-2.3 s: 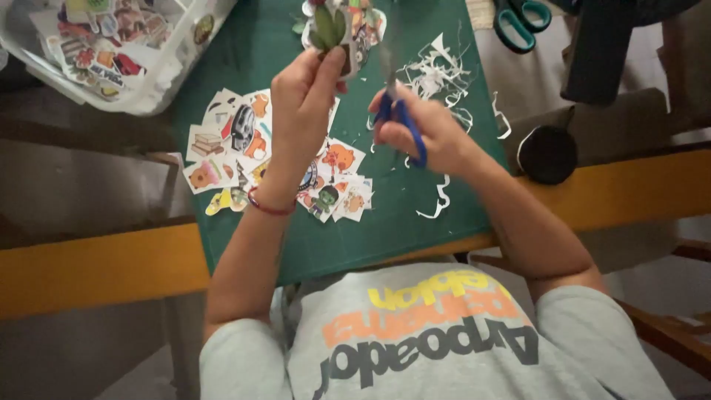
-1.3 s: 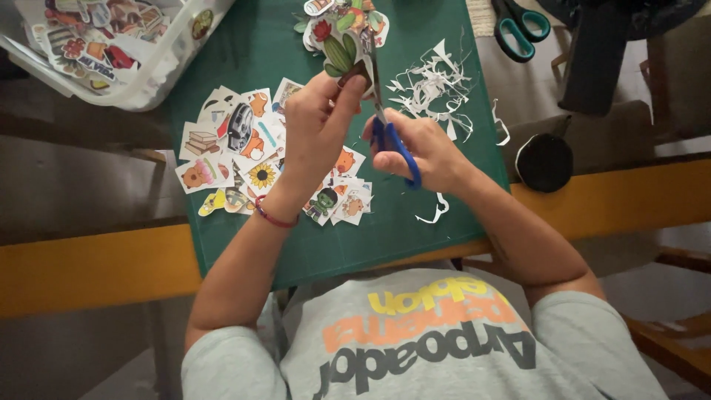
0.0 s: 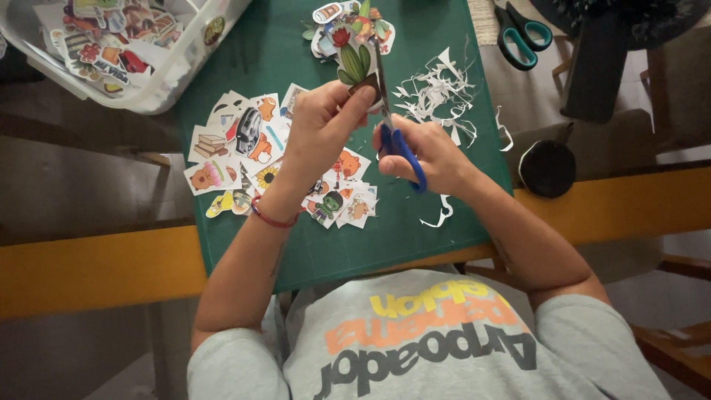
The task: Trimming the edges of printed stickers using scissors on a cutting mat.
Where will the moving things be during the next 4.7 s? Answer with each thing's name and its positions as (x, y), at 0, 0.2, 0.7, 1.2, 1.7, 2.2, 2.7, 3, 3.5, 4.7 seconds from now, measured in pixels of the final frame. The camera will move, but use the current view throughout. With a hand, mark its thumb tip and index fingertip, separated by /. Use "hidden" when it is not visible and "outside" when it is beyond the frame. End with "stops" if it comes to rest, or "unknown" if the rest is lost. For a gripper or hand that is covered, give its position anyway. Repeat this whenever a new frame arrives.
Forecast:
potted cactus sticker with red flower: (357, 66) (359, 66) (359, 69) (362, 72) (365, 76) (363, 75) (362, 77) (364, 72) (370, 62) (382, 74)
left hand: (368, 89)/(367, 120) (371, 91)/(371, 119) (374, 94)/(374, 122) (384, 96)/(386, 128) (384, 99)/(383, 130) (376, 100)/(378, 128) (376, 101)/(377, 127) (380, 99)/(380, 124) (365, 88)/(374, 103) (360, 83)/(359, 102)

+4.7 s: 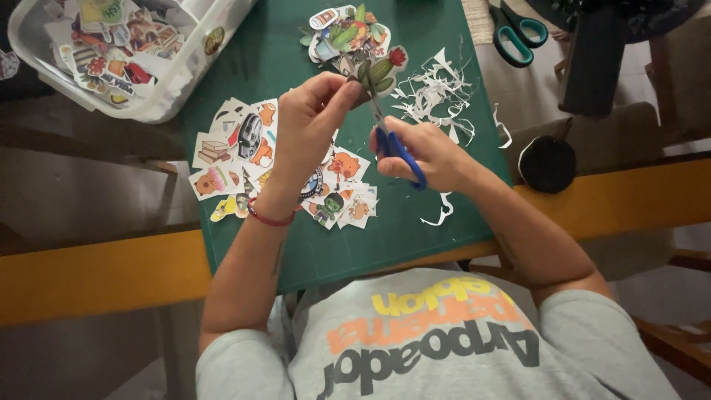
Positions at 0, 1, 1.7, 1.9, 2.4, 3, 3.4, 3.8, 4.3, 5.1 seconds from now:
blue-handled scissors: (382, 126) (379, 128) (381, 127) (383, 125) (388, 124) (396, 124) stops
potted cactus sticker with red flower: (378, 76) (377, 85) (381, 85) (383, 82) (385, 82) (375, 81) (372, 86) (374, 87) (373, 88) (368, 86)
left hand: (357, 85)/(356, 103) (359, 92)/(357, 108) (361, 93)/(362, 110) (366, 94)/(368, 112) (365, 93)/(376, 111) (375, 104)/(375, 129) (369, 99)/(373, 119) (375, 103)/(377, 123) (375, 101)/(379, 121) (369, 98)/(369, 124)
right hand: (375, 164)/(376, 152) (375, 170)/(377, 155) (376, 168)/(378, 153) (377, 168)/(376, 149) (373, 173)/(378, 155) (389, 172)/(381, 154) (390, 168)/(379, 155) (386, 166)/(380, 152) (390, 168)/(378, 156) (381, 165)/(384, 151)

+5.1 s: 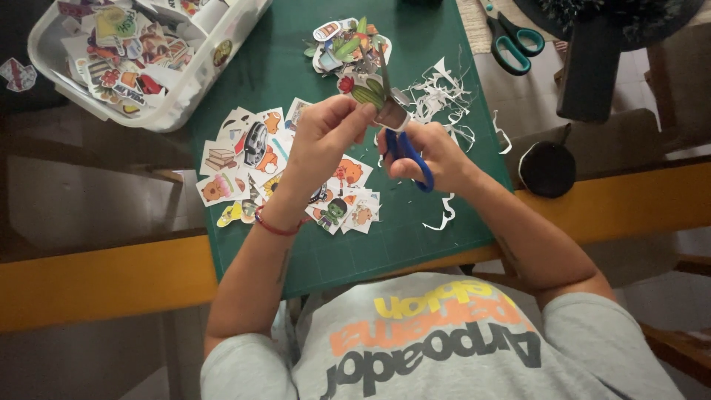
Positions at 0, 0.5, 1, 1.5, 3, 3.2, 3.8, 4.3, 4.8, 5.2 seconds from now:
potted cactus sticker with red flower: (369, 96) (365, 93) (369, 101) (365, 98) (367, 106) (369, 99) (358, 90) (356, 84) (355, 83) (363, 90)
left hand: (370, 106)/(370, 132) (366, 104)/(366, 128) (368, 108)/(366, 133) (364, 108)/(367, 124) (360, 110)/(358, 130) (363, 105)/(362, 122) (364, 102)/(366, 116) (352, 97)/(359, 97) (343, 88)/(350, 90) (352, 96)/(350, 108)

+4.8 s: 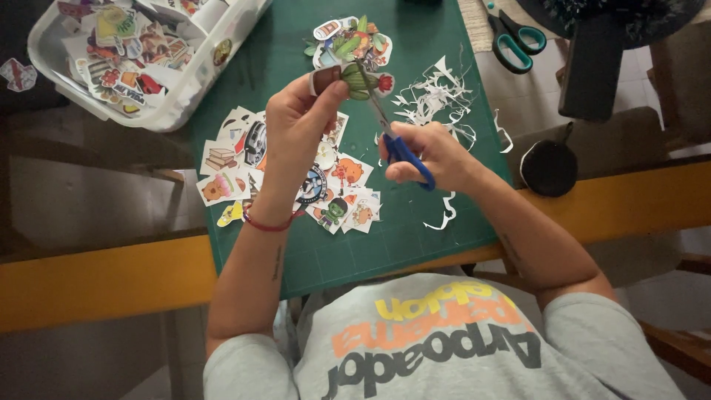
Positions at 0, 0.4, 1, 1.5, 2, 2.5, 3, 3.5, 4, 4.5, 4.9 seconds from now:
potted cactus sticker with red flower: (355, 81) (364, 88) (363, 90) (365, 89) (368, 94) (367, 97) (369, 97) (374, 96) (381, 91) (377, 98) (380, 100)
left hand: (343, 86)/(350, 88) (352, 94)/(350, 106) (348, 91)/(351, 97) (347, 91)/(343, 109) (349, 92)/(344, 112) (350, 93)/(343, 112) (353, 94)/(348, 111) (355, 96)/(358, 111) (372, 114)/(373, 125) (364, 97)/(370, 105) (370, 108)/(375, 112)

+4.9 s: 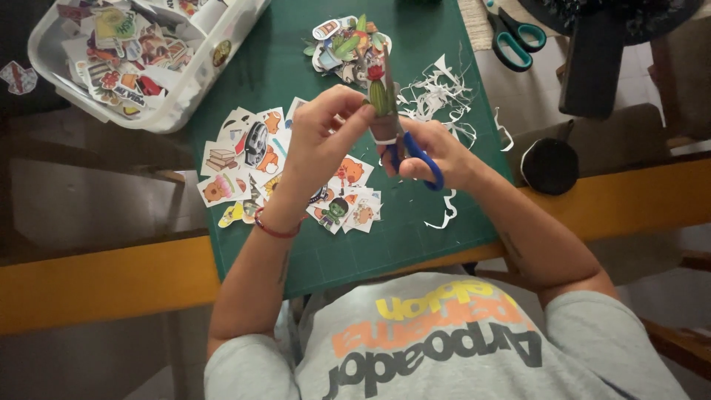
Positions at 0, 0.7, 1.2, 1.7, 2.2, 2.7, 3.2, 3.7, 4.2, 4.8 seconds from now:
blue-handled scissors: (399, 131) (401, 132) (400, 132) (392, 136) (391, 135) (393, 140) (392, 137) (394, 138) (400, 145) (404, 144)
potted cactus sticker with red flower: (381, 100) (381, 100) (380, 98) (370, 109) (369, 110) (375, 121) (372, 122) (374, 122) (382, 128) (381, 125)
left hand: (371, 109)/(376, 113) (372, 107)/(378, 113) (371, 107)/(375, 112) (359, 95)/(366, 99) (356, 95)/(365, 102) (365, 104)/(371, 112) (363, 104)/(368, 116) (356, 100)/(363, 107) (366, 102)/(373, 107) (365, 101)/(373, 107)
right hand: (397, 173)/(381, 156) (396, 170)/(382, 157) (392, 170)/(385, 158) (389, 175)/(384, 158) (385, 177)/(385, 159) (385, 183)/(386, 165) (380, 181)/(388, 163) (381, 182)/(391, 163) (388, 184)/(386, 164) (379, 174)/(381, 163)

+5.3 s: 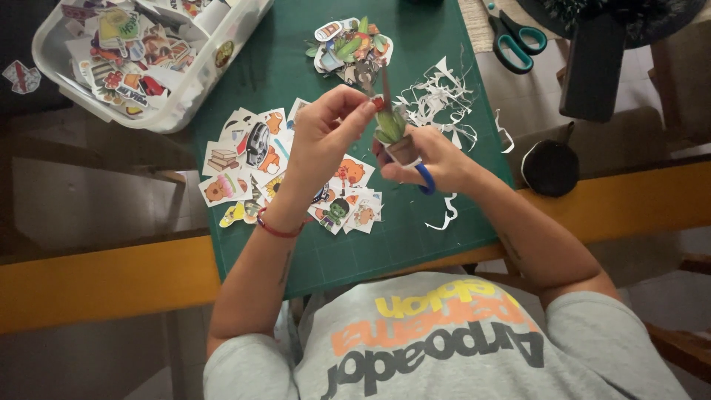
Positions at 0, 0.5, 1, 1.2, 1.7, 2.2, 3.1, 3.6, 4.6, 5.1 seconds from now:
blue-handled scissors: (401, 144) (396, 136) (397, 130) (397, 129) (396, 130) (399, 139) (398, 137) (398, 133) (392, 124) (390, 128)
potted cactus sticker with red flower: (391, 127) (404, 119) (409, 112) (409, 112) (404, 114) (394, 116) (393, 115) (384, 111) (362, 113) (353, 115)
left hand: (372, 107)/(378, 110) (379, 111)/(383, 115) (382, 108)/(386, 113) (382, 108)/(386, 113) (378, 106)/(382, 108) (368, 101)/(376, 103) (366, 99)/(374, 106) (368, 103)/(378, 103) (365, 98)/(374, 96) (357, 96)/(364, 99)
right hand: (373, 171)/(387, 161) (379, 169)/(378, 160) (379, 164)/(380, 162) (375, 167)/(379, 164) (379, 161)/(381, 152) (375, 159)/(394, 174) (378, 158)/(388, 154) (376, 158)/(390, 148) (379, 158)/(387, 153) (374, 167)/(383, 154)

